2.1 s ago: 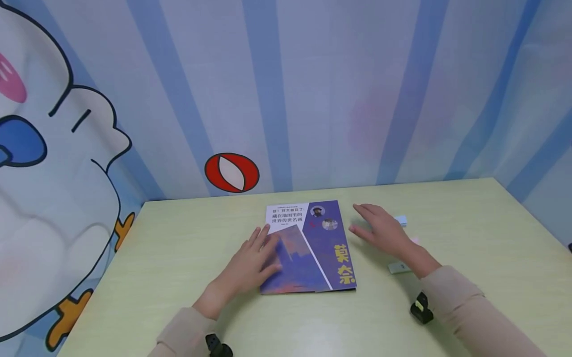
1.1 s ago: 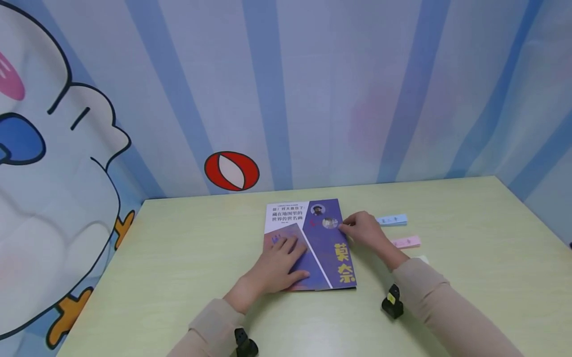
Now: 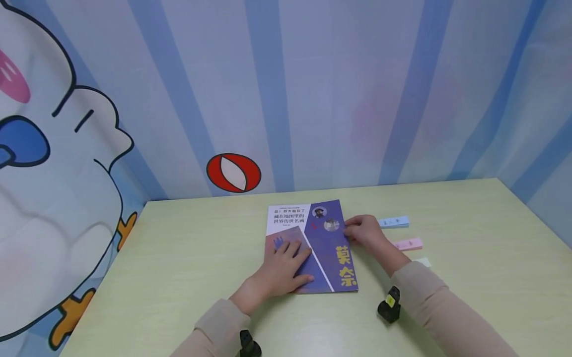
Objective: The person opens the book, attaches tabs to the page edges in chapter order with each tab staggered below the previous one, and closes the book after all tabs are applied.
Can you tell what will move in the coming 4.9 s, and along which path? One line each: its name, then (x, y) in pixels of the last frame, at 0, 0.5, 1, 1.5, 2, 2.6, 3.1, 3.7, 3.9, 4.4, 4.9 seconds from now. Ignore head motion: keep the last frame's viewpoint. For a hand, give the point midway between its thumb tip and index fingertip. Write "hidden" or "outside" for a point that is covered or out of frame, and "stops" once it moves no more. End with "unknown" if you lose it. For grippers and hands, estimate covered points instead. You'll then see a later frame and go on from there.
purple art book: (308, 247) (309, 245) (308, 245) (308, 244) (307, 243) (304, 243) (303, 245) (302, 246) (300, 246) (285, 242) (267, 246)
left hand: (310, 255) (310, 255) (311, 254) (318, 247) (324, 230) (324, 223) (313, 224) (290, 224) (281, 224) (243, 224) (200, 233)
right hand: (339, 225) (338, 225) (338, 223) (336, 215) (327, 207) (317, 206) (304, 209) (287, 211) (280, 214) (269, 227) (257, 247)

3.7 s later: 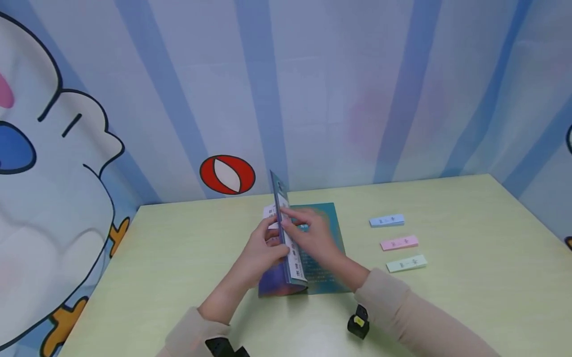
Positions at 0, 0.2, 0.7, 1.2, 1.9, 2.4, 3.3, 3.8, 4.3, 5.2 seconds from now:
purple art book: (298, 247) (296, 247) (280, 244) (263, 247) (260, 250) stops
left hand: (286, 225) (276, 226) (237, 227) (194, 236) (183, 251) (185, 259) (199, 258) (261, 229) (267, 222) (267, 222)
right hand: (281, 212) (275, 216) (264, 229) (252, 250) (248, 264) (248, 274) (249, 277) (249, 277) (250, 278) (260, 294)

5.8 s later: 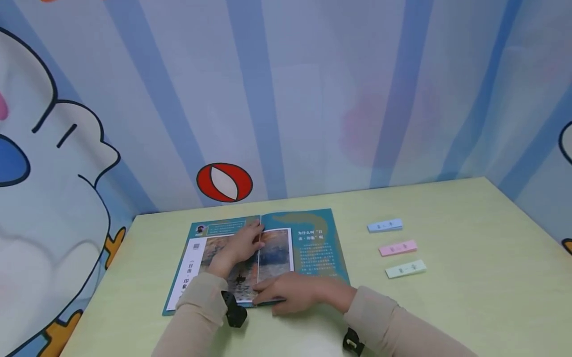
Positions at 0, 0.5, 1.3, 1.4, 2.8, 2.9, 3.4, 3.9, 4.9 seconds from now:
left hand: (266, 230) (276, 234) (310, 240) (315, 243) (360, 260) (362, 261) (373, 262) (379, 265) (376, 269)
right hand: (264, 297) (291, 277) (344, 257) (353, 257) (388, 252) (390, 253) (395, 257) (393, 260) (387, 268)

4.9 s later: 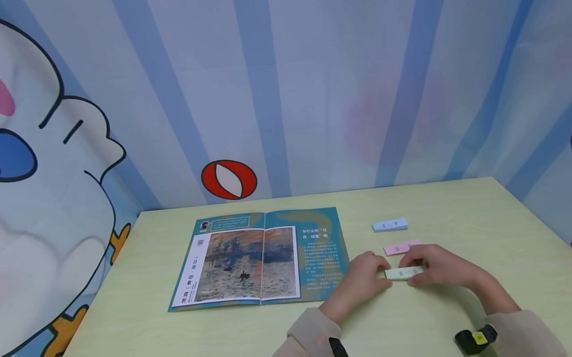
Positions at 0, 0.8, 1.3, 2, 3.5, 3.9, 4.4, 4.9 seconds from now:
pale green sticky tab pad: (405, 273) (389, 273) (379, 278) (367, 295) (355, 291) (353, 289) stops
left hand: (381, 268) (368, 270) (358, 276) (348, 292) (341, 288) (340, 285) (339, 281) (339, 279)
right hand: (393, 268) (381, 271) (369, 278) (359, 293) (351, 283) (358, 277) (357, 279) (355, 288)

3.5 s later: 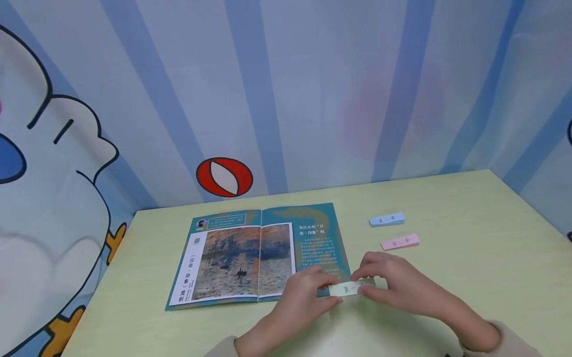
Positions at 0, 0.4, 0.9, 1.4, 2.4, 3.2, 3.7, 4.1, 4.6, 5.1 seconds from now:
pale green sticky tab pad: (351, 288) (350, 285) (348, 284) (347, 282) (349, 280) (347, 278) (352, 278) (379, 276) (397, 290) (394, 295)
pale green chapter tab: hidden (349, 284) (346, 283) (344, 283) (343, 290) (344, 296) (348, 287) (362, 266) (365, 255) (362, 241)
left hand: (338, 284) (337, 281) (336, 278) (336, 276) (336, 276) (333, 274) (340, 275) (362, 272) (379, 283) (375, 287)
right hand: (347, 279) (355, 273) (354, 275) (351, 284) (347, 297) (349, 296) (362, 270) (373, 251) (377, 243) (371, 231)

